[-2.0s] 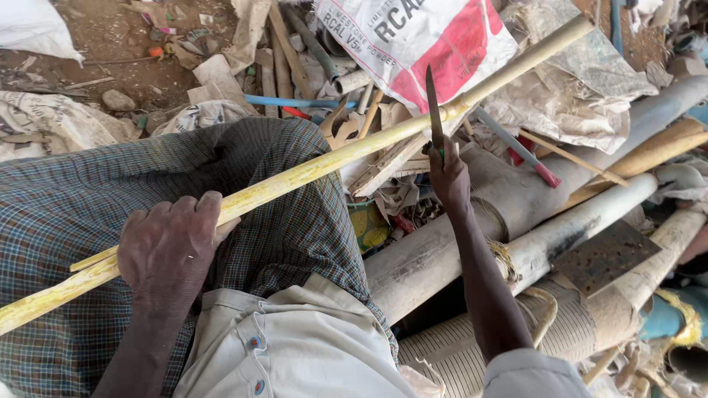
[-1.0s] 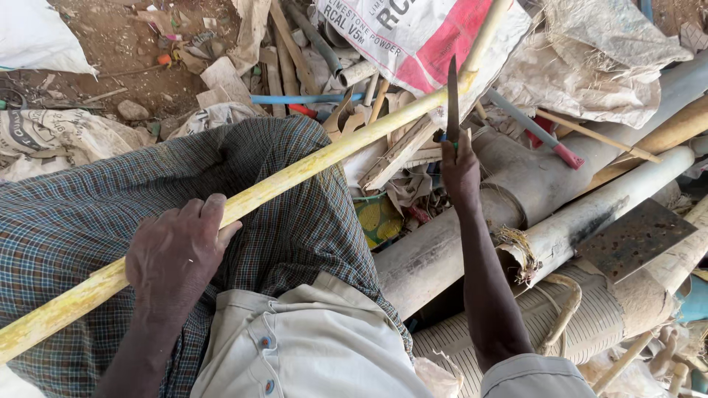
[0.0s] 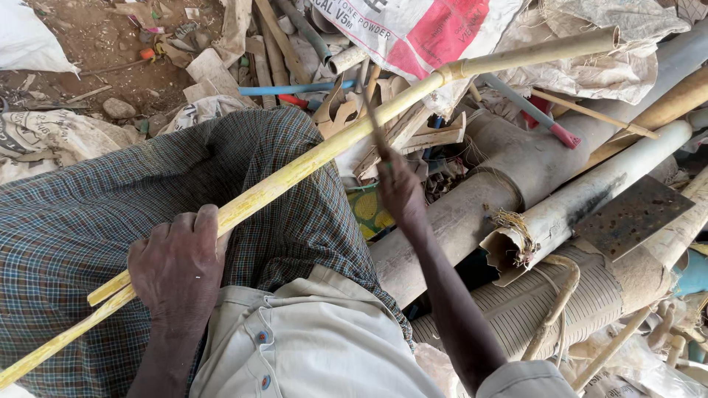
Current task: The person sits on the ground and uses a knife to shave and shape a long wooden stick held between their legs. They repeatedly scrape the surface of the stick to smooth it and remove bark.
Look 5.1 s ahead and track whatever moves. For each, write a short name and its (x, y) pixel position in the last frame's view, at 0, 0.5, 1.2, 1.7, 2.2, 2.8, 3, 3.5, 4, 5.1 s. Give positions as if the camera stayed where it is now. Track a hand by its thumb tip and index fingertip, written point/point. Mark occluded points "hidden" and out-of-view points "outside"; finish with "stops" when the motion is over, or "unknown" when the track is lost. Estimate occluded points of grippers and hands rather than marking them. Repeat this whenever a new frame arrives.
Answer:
long yellowish pipe-like stick with elbow bend: (288, 177) (289, 186) (282, 195) (278, 198) (279, 204) (275, 204) (276, 201) (277, 193) (279, 191) (269, 192)
knife with green handle: (377, 135) (337, 169) (369, 132) (336, 157) (344, 160) (336, 157) (392, 113) (382, 130) (366, 140) (337, 146)
left hand: (230, 227)/(206, 214) (235, 243)/(212, 215) (230, 261)/(213, 228) (235, 256)/(204, 249) (237, 255)/(208, 240) (236, 257)/(205, 242) (237, 256)/(207, 240) (236, 257)/(204, 248) (234, 250)/(204, 239) (229, 240)/(209, 237)
right hand: (387, 169)/(393, 153) (370, 189)/(364, 180) (385, 159)/(381, 156) (355, 184)/(358, 176) (361, 185)/(361, 173) (353, 182)/(355, 169) (390, 144)/(390, 135) (386, 162)/(390, 158) (371, 164)/(371, 163) (346, 174)/(347, 159)

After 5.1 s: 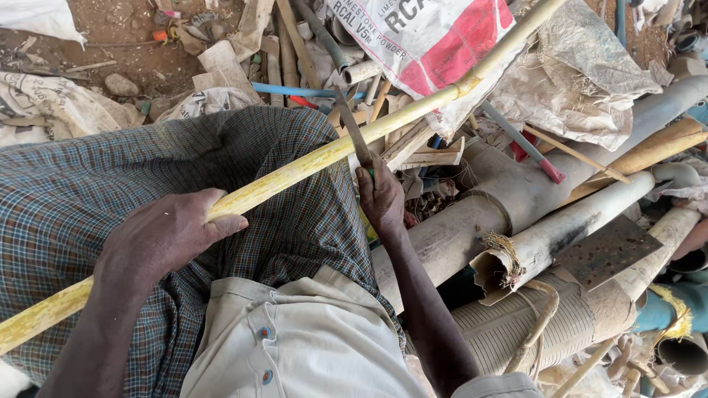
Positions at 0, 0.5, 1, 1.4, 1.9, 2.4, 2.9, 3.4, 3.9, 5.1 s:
long yellowish pipe-like stick with elbow bend: (290, 175) (295, 171) (297, 185) (298, 186) (305, 178) (303, 188) (306, 182) (304, 182) (307, 179) (309, 180)
knife with green handle: (358, 140) (366, 139) (408, 144) (437, 120) (370, 132) (356, 154) (375, 135) (364, 144) (365, 158) (370, 148)
left hand: (245, 217)/(222, 212) (251, 222)/(222, 212) (251, 237)/(226, 209) (247, 232)/(219, 228) (252, 224)/(226, 219) (253, 230)/(227, 220) (249, 231)/(226, 226) (251, 230)/(226, 220) (256, 227)/(230, 217) (254, 225)/(232, 220)
right hand: (364, 170)/(366, 155) (376, 168)/(375, 163) (405, 176)/(403, 178) (426, 144)/(425, 145) (384, 168)/(383, 163) (371, 183)/(374, 176) (383, 168)/(388, 158) (377, 177)/(381, 168) (376, 192)/(377, 186) (372, 184)/(375, 178)

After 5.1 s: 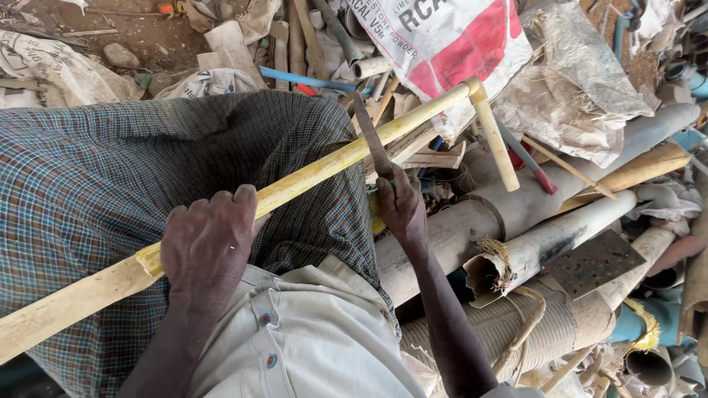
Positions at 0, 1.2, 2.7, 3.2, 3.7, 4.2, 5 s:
knife with green handle: (375, 144) (374, 134) (372, 130) (421, 113) (392, 120) (401, 120) (382, 134)
left hand: (257, 216)/(235, 210) (261, 213)/(239, 196) (261, 214)/(240, 200) (258, 216)/(237, 196) (255, 212)/(231, 198) (258, 218)/(235, 202) (256, 214)/(239, 200)
right hand: (376, 179)/(378, 174) (389, 163)/(390, 156) (381, 163)/(382, 155) (410, 145)/(410, 147) (399, 150)/(401, 147) (399, 150)/(404, 145) (402, 155)/(408, 142)

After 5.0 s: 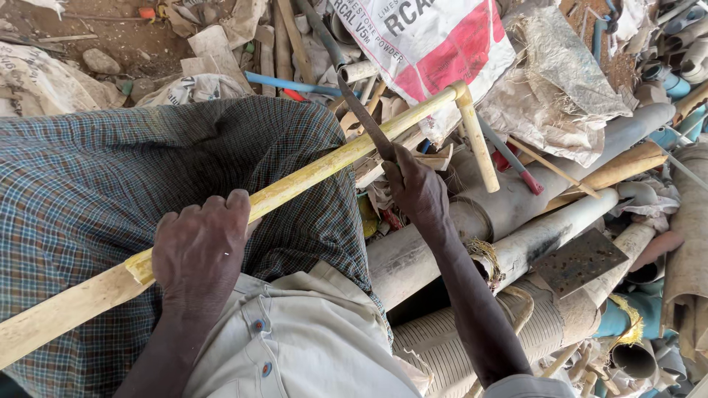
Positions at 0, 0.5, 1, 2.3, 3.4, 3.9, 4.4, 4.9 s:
knife with green handle: (374, 132) (400, 114) (378, 127) (403, 130) (390, 158) (394, 145) (391, 154) (365, 165)
left hand: (249, 218)/(230, 205) (249, 216)/(227, 208) (267, 228)/(230, 214) (269, 221)/(230, 218) (266, 220)/(228, 211) (265, 220)/(224, 222) (266, 218)/(226, 216) (265, 217)/(225, 221)
right hand: (395, 151)/(400, 139) (400, 152)/(405, 140) (394, 152)/(396, 143) (405, 168)/(409, 159) (399, 180)/(404, 175) (399, 178)/(400, 174) (395, 179)/(396, 175) (383, 187)/(385, 177)

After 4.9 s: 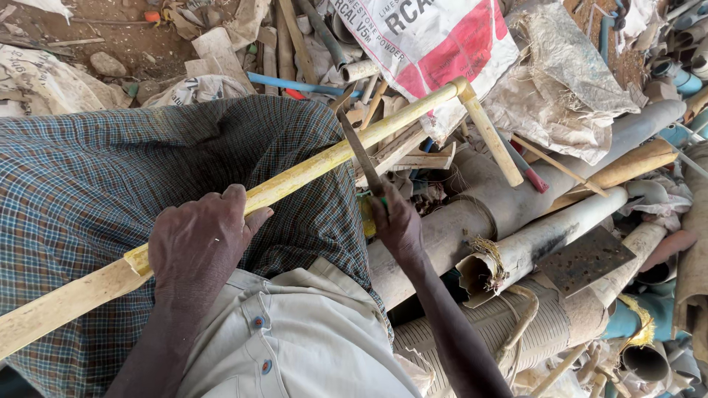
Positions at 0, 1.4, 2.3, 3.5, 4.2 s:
knife with green handle: (367, 166) (406, 135) (384, 153) (431, 112) (442, 96)
left hand: (267, 215)/(227, 219) (259, 223)/(222, 225) (259, 221)/(225, 214) (264, 224)/(232, 214) (271, 219)/(240, 201)
right hand: (385, 187)/(388, 177) (408, 168)/(410, 163) (394, 180)/(398, 173) (425, 143)/(430, 140) (429, 131)/(432, 132)

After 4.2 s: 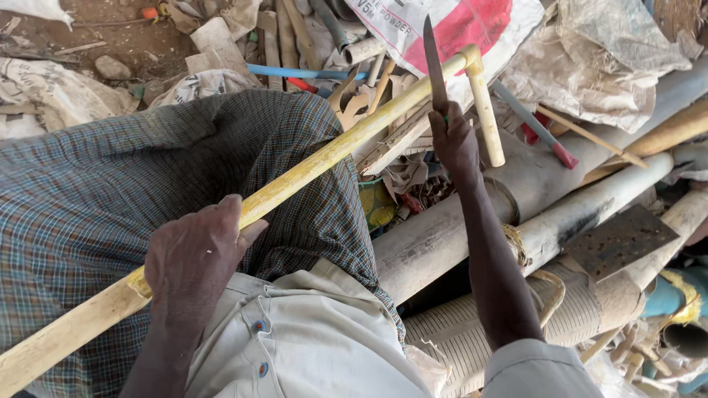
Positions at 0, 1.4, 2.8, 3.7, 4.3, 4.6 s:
knife with green handle: (437, 83) (437, 78) (434, 74) (437, 68) (401, 104) (448, 82)
left hand: (263, 230)/(230, 214) (261, 233)/(228, 229) (259, 233)/(226, 225) (260, 229)/(228, 215) stops
right hand: (426, 121)/(430, 121) (425, 113)/(431, 112) (431, 111)/(443, 109) (428, 106)/(438, 104) (414, 135)/(426, 130) (438, 115)/(451, 115)

